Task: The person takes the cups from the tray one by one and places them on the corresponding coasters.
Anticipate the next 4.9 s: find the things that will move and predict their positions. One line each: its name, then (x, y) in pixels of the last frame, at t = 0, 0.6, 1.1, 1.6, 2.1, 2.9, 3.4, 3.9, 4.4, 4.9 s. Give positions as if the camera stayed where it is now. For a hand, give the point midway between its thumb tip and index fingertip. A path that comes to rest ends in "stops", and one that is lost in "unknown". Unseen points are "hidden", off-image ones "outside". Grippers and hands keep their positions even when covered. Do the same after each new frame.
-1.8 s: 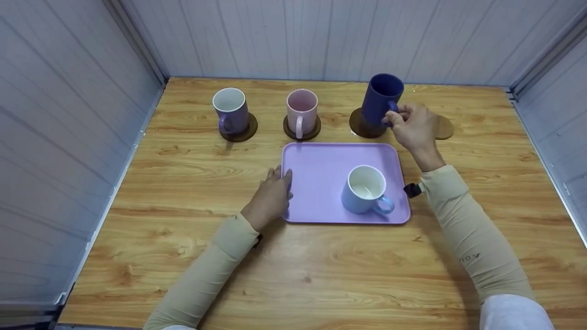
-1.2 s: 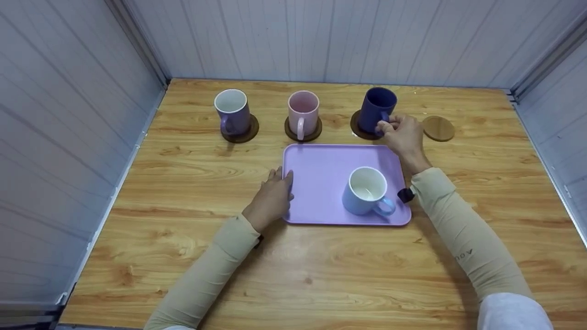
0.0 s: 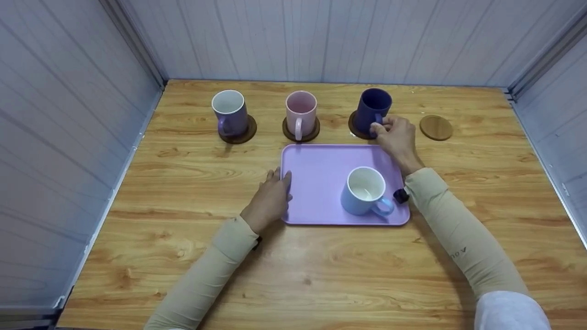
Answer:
right hand: (371, 124) (371, 123) (401, 103) (419, 109) (409, 144) (381, 201) (377, 209) (378, 210) (379, 207) (382, 199)

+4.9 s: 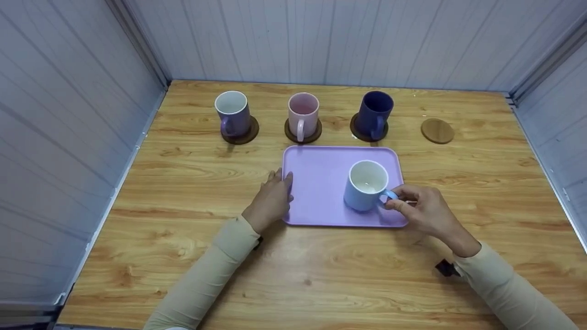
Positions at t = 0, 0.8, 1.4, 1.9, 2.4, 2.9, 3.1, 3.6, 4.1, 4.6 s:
light blue mug: (366, 185) (388, 146) (420, 105) (448, 84) (459, 91) (458, 103) (456, 108) (451, 114) (449, 118) (448, 118)
right hand: (383, 201) (406, 167) (432, 126) (455, 105) (461, 107) (459, 116) (456, 119) (453, 125) (449, 128) (446, 129)

